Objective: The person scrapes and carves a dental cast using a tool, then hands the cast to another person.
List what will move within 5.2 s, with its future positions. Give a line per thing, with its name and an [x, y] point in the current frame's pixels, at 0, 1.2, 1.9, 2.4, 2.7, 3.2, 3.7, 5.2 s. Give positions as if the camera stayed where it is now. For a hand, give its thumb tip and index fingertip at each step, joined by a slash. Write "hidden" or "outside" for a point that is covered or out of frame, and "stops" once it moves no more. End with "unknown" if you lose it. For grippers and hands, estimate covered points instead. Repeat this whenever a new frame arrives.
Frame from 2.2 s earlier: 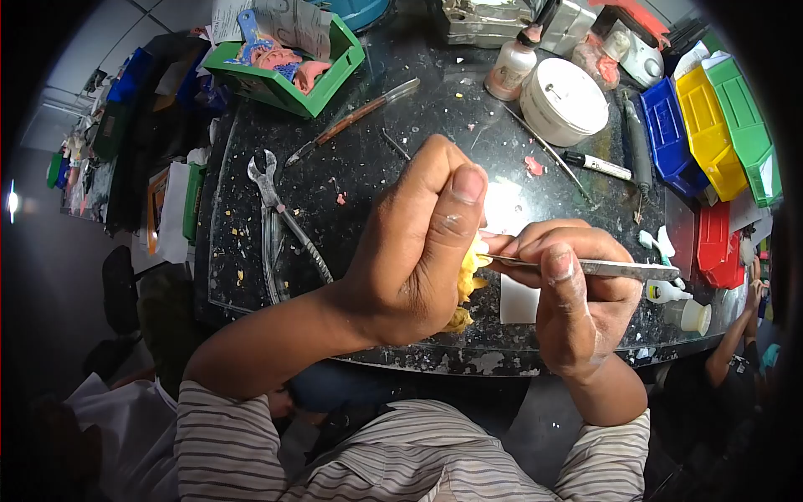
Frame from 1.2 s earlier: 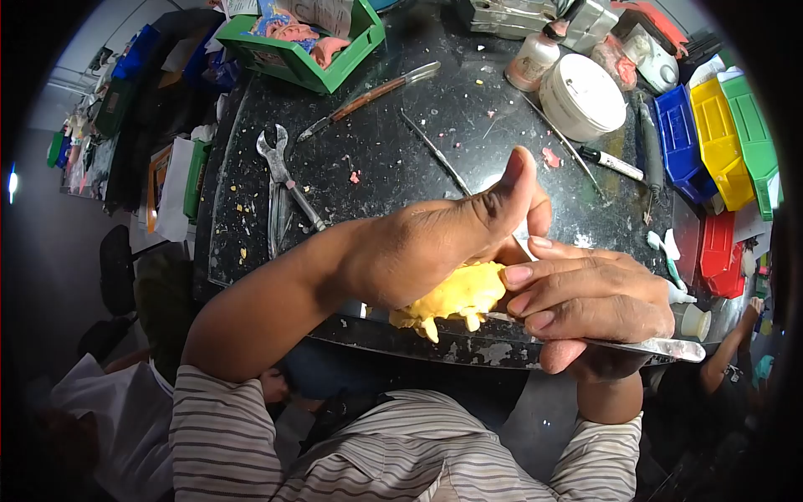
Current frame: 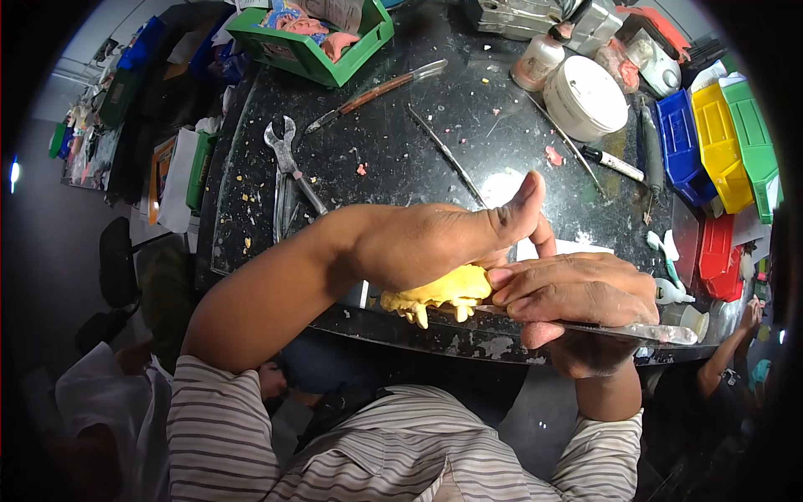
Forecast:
yellow dental cast: [442, 290] [425, 297] [422, 289] [420, 278] [419, 281] [420, 278] [460, 262] [471, 261]
flat metal carving knife: [590, 328] [580, 335] [577, 332] [564, 340] [565, 340] [565, 342] [625, 303] [616, 318]
left hand: [532, 160]/[539, 264] [522, 165]/[526, 301] [524, 155]/[532, 302] [516, 139]/[533, 295] [516, 135]/[544, 295] [521, 148]/[533, 300] [508, 107]/[544, 227] [422, 96]/[554, 164]
right hand: [507, 341]/[517, 305] [497, 349]/[508, 314] [500, 340]/[506, 308] [491, 352]/[498, 321] [489, 352]/[502, 318] [493, 346]/[500, 317] [568, 293]/[564, 275] [553, 276]/[564, 218]

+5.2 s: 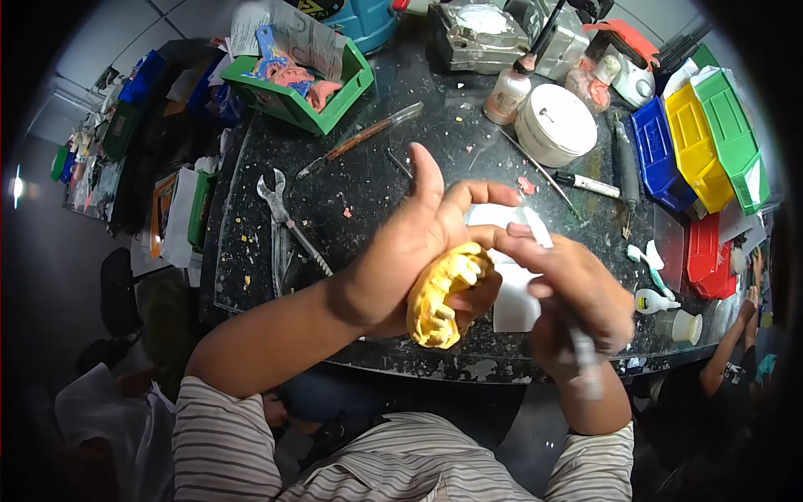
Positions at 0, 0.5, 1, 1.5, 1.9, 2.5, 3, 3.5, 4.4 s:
yellow dental cast: [442, 291] [483, 239] [469, 253] [466, 252] [462, 255] [460, 254] [465, 235] [498, 253] [477, 249]
flat metal carving knife: [575, 333] [547, 297] [586, 346] [578, 353] [583, 350] [580, 343] [594, 337] [622, 272] [604, 333]
left hand: [392, 147]/[515, 197] [541, 289]/[532, 217] [504, 338]/[509, 267] [499, 332]/[506, 272] [491, 319]/[502, 268] [488, 316]/[496, 267] [478, 267]/[500, 232] [512, 326]/[544, 211] [509, 288]/[479, 242]
right hand: [511, 300]/[518, 247] [515, 268]/[541, 221] [518, 338]/[537, 307] [510, 337]/[521, 313] [512, 328]/[524, 305] [507, 319]/[521, 295] [522, 299]/[536, 283] [584, 255]/[584, 234] [534, 305]/[552, 272]

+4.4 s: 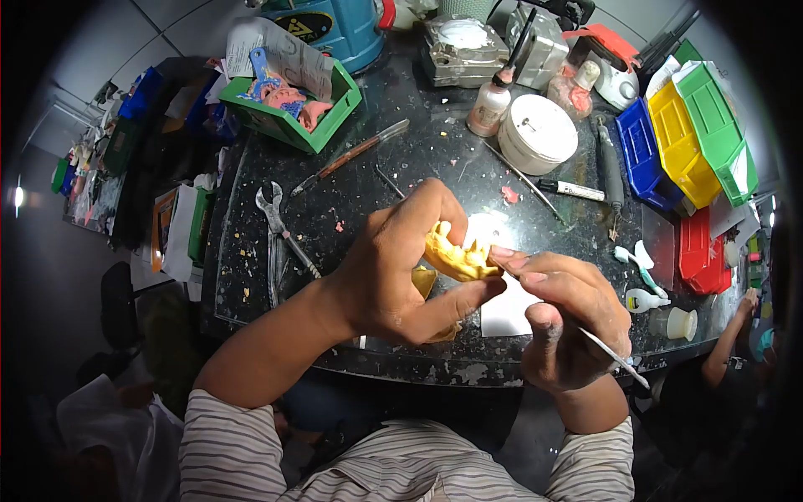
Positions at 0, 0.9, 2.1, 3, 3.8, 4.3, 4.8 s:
yellow dental cast: [457, 256] [472, 233] [447, 268] [448, 265] stops
flat metal carving knife: [580, 329] [551, 329] [550, 352] [554, 352] [543, 361] [551, 350] [544, 351]
left hand: [489, 292]/[458, 249] [502, 277]/[478, 178] [473, 300]/[493, 233] [475, 301]/[492, 220] [476, 297]/[491, 222] [476, 297]/[498, 211] [474, 295]/[492, 217]
right hand: [509, 305]/[525, 274] [489, 304]/[510, 271] [480, 322]/[495, 304] [503, 302]/[496, 296] [487, 307]/[492, 293] stops

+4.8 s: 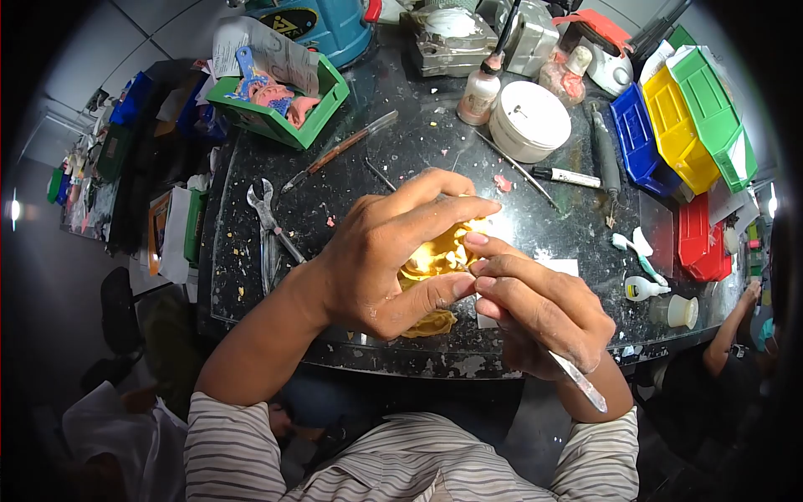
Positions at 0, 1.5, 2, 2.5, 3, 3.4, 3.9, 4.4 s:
flat metal carving knife: [540, 344] [573, 290] [577, 297] [579, 323] [568, 333] [586, 318] [565, 351] [546, 337]
left hand: [466, 287]/[482, 207] [467, 287]/[487, 207] [467, 301]/[492, 218] [462, 312]/[498, 220] [455, 310]/[497, 220] [459, 299]/[498, 213] [464, 294]/[482, 205] [463, 273]/[475, 194]
right hand: [477, 297]/[484, 281] [507, 267]/[505, 257] [509, 279]/[505, 270] [507, 310]/[507, 297] [485, 318]/[494, 296] [513, 299]/[522, 282] [481, 307]/[495, 292] [479, 293]/[487, 278]

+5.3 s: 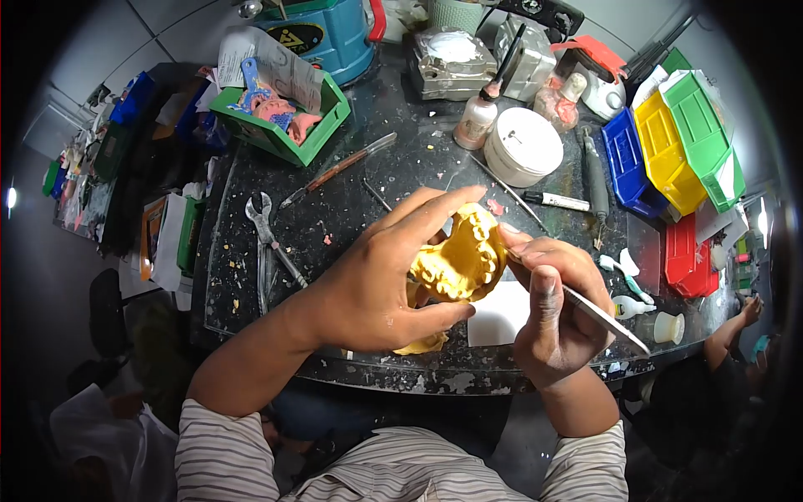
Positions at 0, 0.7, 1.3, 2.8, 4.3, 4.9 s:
yellow dental cast: [462, 256] [453, 289] [453, 286] [451, 271] [443, 265] [461, 232]
flat metal carving knife: [580, 299] [565, 278] [562, 287] [573, 287] [570, 334] [582, 323]
left hand: [464, 307]/[478, 190] [483, 355]/[488, 209] [467, 397]/[473, 216] [484, 331]/[479, 215] [478, 297]/[468, 210] [448, 285]/[475, 178]
right hand: [534, 266]/[530, 257] [543, 260]/[519, 257] [540, 272]/[515, 269] [534, 266]/[518, 261] [493, 310]/[498, 291] [524, 302]/[519, 269]

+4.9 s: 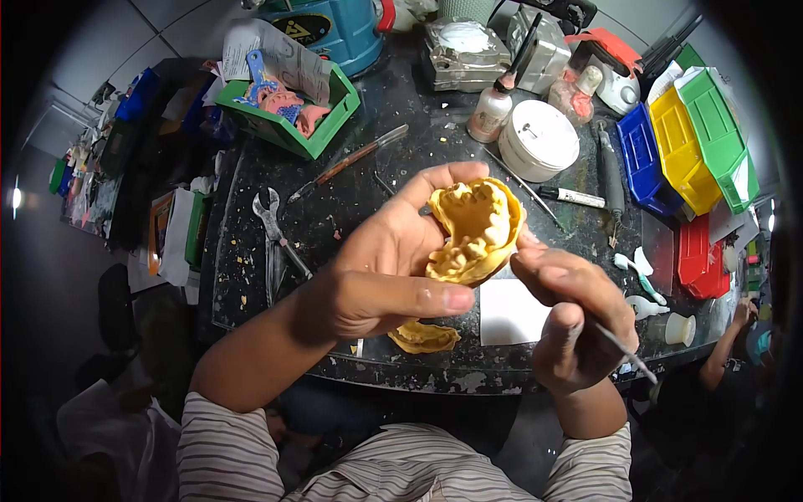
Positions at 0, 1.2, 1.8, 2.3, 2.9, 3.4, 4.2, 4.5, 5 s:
yellow dental cast: [477, 230] [462, 258] [455, 229] [465, 238] [484, 267] [485, 269] [456, 240] [458, 239] [452, 227]
flat metal carving knife: [600, 329] [579, 302] [589, 306] [595, 305] [559, 304] [561, 320] [556, 355] [548, 364] [537, 356]
left hand: [463, 288]/[491, 173] [492, 303]/[460, 189] [472, 279]/[456, 172] [486, 300]/[505, 198] [493, 319]/[514, 238] [490, 316]/[512, 234] [491, 315]/[472, 183] [475, 304]/[472, 186] [468, 284]/[461, 176]
right hand: [542, 305]/[537, 270] [521, 267]/[523, 252] [526, 274]/[534, 254] [523, 303]/[538, 273] [516, 339]/[516, 300] [489, 327]/[499, 300] [491, 333]/[508, 297] [483, 321]/[493, 290] [471, 330]/[487, 273]

